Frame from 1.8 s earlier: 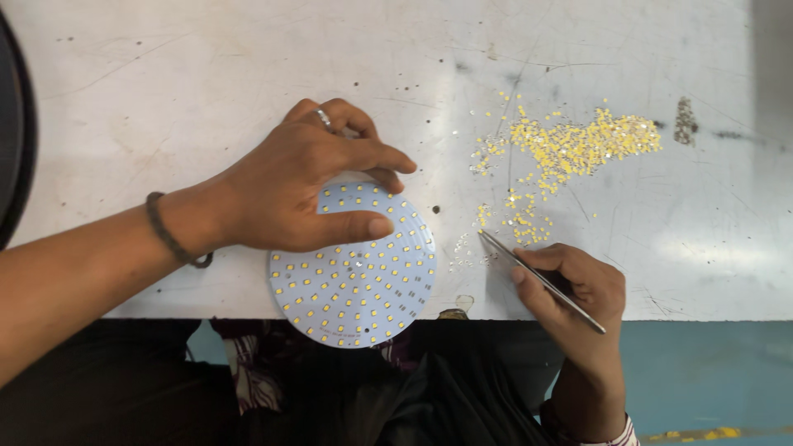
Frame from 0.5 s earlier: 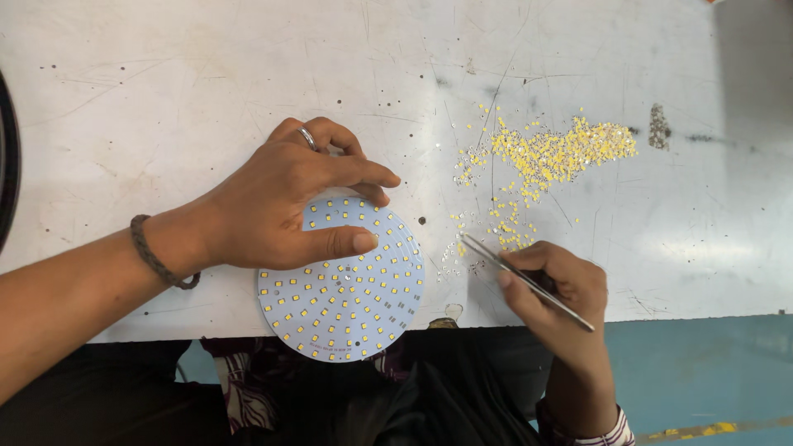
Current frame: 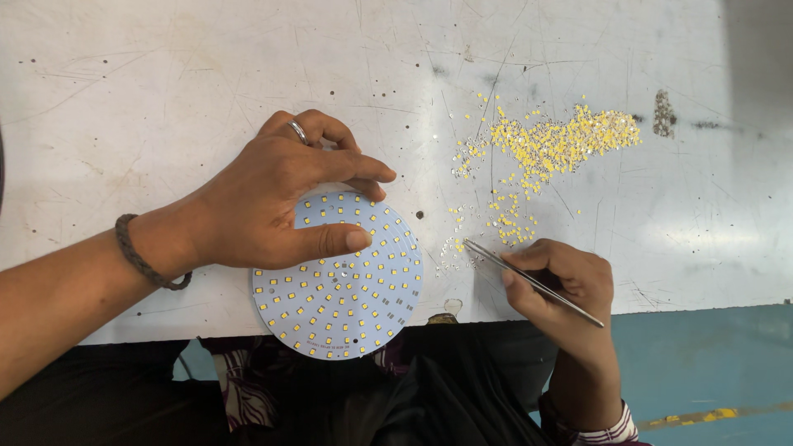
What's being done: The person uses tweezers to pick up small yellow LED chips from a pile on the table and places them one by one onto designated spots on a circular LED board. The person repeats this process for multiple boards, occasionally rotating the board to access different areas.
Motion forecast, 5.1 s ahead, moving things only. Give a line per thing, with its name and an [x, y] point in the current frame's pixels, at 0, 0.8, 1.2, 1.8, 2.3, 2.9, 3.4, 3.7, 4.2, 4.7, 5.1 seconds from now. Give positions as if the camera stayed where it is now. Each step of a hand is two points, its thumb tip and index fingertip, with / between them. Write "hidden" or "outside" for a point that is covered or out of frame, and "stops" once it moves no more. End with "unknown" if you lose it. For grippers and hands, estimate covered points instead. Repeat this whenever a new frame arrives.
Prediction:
metal tweezers: [534, 284] [526, 285] [505, 314] [501, 313] [538, 275] [536, 274] [505, 315] [483, 344] [471, 343] [530, 287] [526, 286]
right hand: [505, 271]/[513, 262] [496, 275]/[508, 263] [472, 309]/[481, 296] [473, 315]/[480, 299] [510, 272]/[518, 261] [508, 272]/[517, 258] [475, 319]/[480, 302] [451, 335]/[466, 325] [442, 337]/[457, 323] [501, 280]/[516, 270] [497, 279]/[509, 268]

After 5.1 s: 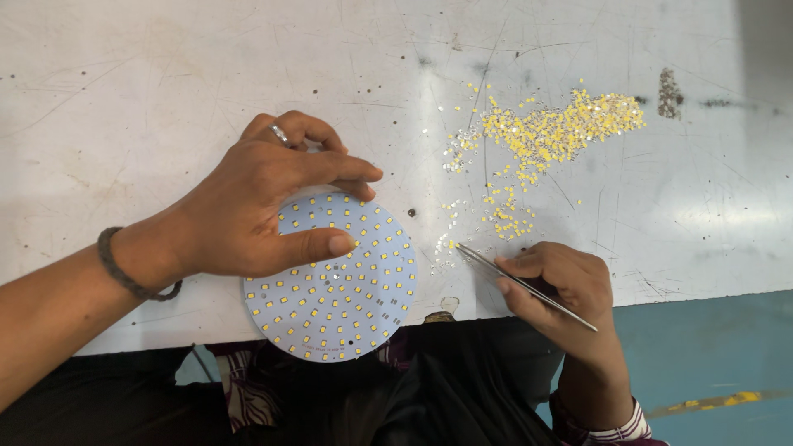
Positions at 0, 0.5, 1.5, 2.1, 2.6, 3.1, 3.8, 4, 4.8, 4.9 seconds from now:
metal tweezers: [527, 287] [471, 332] [524, 278] [518, 277] [522, 273] [458, 343] [448, 335] [500, 297] [513, 280] [509, 278]
left hand: [351, 255]/[374, 180] [351, 257]/[368, 186] [352, 248]/[374, 174] [353, 251]/[374, 179] [356, 248]/[378, 176] [349, 244]/[362, 183] [346, 244]/[360, 180] [349, 238]/[366, 172] stops
right hand: [497, 281]/[509, 269] [440, 326]/[449, 314] [493, 275]/[506, 260] [486, 276]/[502, 260] [496, 271]/[504, 254] [426, 329]/[444, 324] [420, 326]/[433, 317] [466, 287]/[475, 278] [482, 269]/[493, 258] [480, 271]/[491, 256]

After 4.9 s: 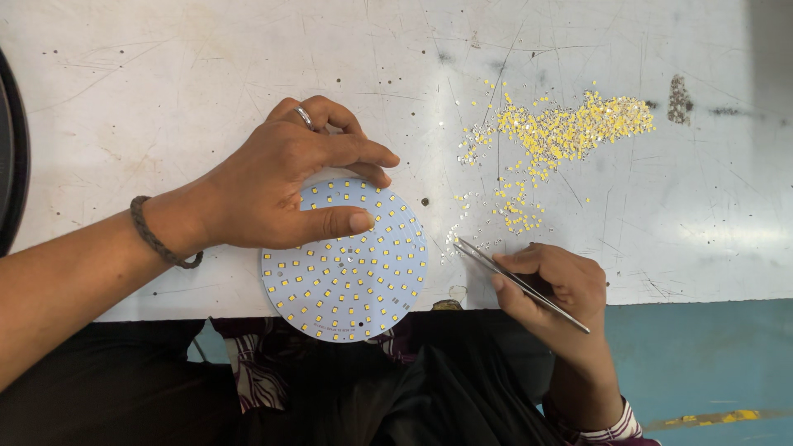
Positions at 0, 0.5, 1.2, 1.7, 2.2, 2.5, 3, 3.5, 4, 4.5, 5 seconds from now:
metal tweezers: [523, 286] [522, 288] [448, 351] [558, 280] [538, 273] [467, 356] [459, 354] [542, 329] [525, 318] [508, 324] [475, 315]
round LED board with yellow chips: [344, 259] [344, 259] [344, 259] [344, 259] [344, 259] [344, 259] [344, 259] [344, 259] [353, 244] [342, 236] [314, 224]
left hand: [370, 236]/[393, 166] [375, 232]/[397, 164] [365, 233]/[382, 170] [363, 223]/[389, 157] [370, 228]/[396, 160] [368, 229]/[385, 164] [365, 229]/[382, 167] [349, 134]/[340, 75] [290, 135]/[291, 131] [286, 127]/[300, 114] [318, 128]/[315, 92]
right hand: [493, 277]/[505, 262] [495, 275]/[508, 267] [420, 330]/[438, 330] [536, 259]/[544, 253] [519, 253]/[532, 250] [442, 332]/[461, 336] [435, 336]/[447, 329] [539, 326]/[526, 325] [522, 312]/[510, 310] [502, 319]/[489, 317] [443, 302]/[455, 295]

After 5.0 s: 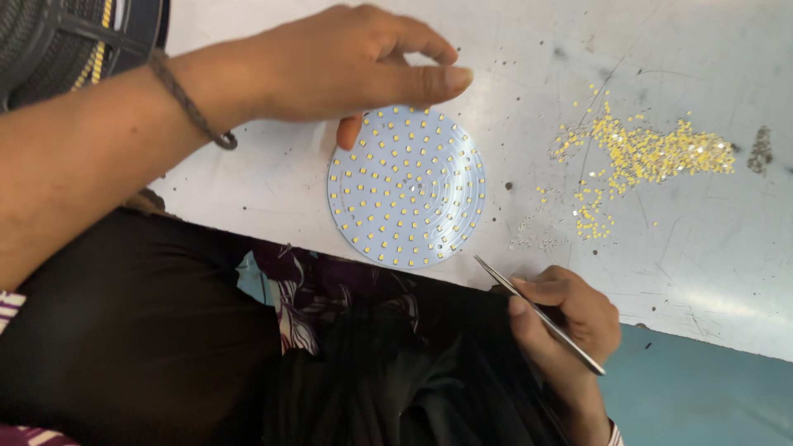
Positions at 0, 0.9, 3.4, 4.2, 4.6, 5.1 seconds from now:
metal tweezers: [540, 315] [506, 312] [463, 229] [671, 291] [690, 285] outside
round LED board with yellow chips: [406, 186] [410, 187] [382, 117] outside outside outside
left hand: [456, 87]/[439, 56] [465, 99]/[441, 65] outside outside outside outside
right hand: [510, 295]/[523, 291] [481, 288]/[500, 287] [457, 225]/[448, 226] [682, 276]/[676, 270] [699, 265]/[695, 255] outside

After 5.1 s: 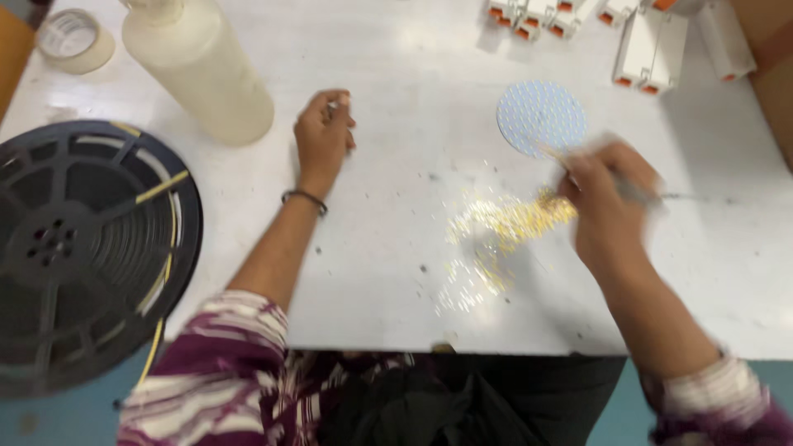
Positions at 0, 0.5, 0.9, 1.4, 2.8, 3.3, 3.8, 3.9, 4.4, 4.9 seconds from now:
metal tweezers: [600, 175] outside outside outside hidden hidden hidden hidden [396, 279] [402, 274]
round LED board with empty pads: hidden outside outside outside [341, 174] [359, 192] [345, 183] [342, 192] [384, 254] [365, 243]
left hand: [357, 105]/[357, 103] [387, 128]/[384, 129] [383, 129]/[381, 131] [391, 130]/[391, 131] [536, 248]/[527, 252] [525, 263]/[525, 267] [367, 104]/[392, 91] [331, 87]/[337, 78] [305, 151]/[306, 147] [345, 162]/[353, 155]
right hand: [566, 162]/[569, 177] outside outside outside [343, 187]/[355, 181] [360, 203]/[372, 200] [341, 207]/[351, 207] [343, 215]/[355, 213] [390, 275]/[406, 279] [387, 272]/[395, 271]

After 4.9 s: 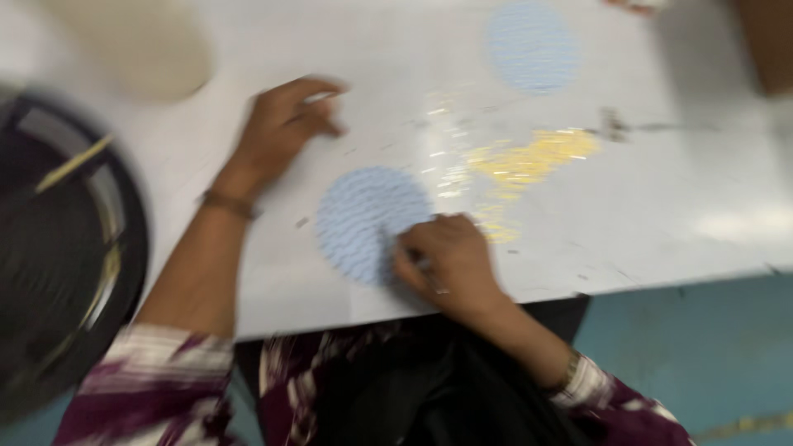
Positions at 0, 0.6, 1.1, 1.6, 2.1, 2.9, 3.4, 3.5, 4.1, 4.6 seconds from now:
metal tweezers: [414, 258] [514, 270] [497, 324] [494, 323] [620, 155] [457, 53] [549, 123] [528, 116] [531, 167] [485, 101]
round LED board with empty pads: [374, 225] [356, 229] stops
pile of yellow LED chips: [527, 161] [527, 161] [527, 161] [527, 161] [532, 152] [482, 176] [482, 176] [482, 176] [545, 150] [546, 151]
left hand: [339, 103]/[345, 89] [370, 149]/[376, 131] [371, 150]/[374, 130] [346, 128]/[349, 120] [312, 96]/[329, 113] [305, 115]/[334, 127] [305, 118]/[337, 120] [304, 116]/[336, 116] [304, 121]/[330, 119] [305, 100]/[316, 111]
right hand: [396, 254]/[406, 254] [485, 264]/[489, 258] [489, 323]/[484, 324] [486, 327]/[481, 322] [617, 142]/[610, 151] [450, 38]/[444, 53] [518, 116]/[505, 125] [535, 125]/[506, 126] [517, 158]/[505, 147] [452, 95]/[477, 72]

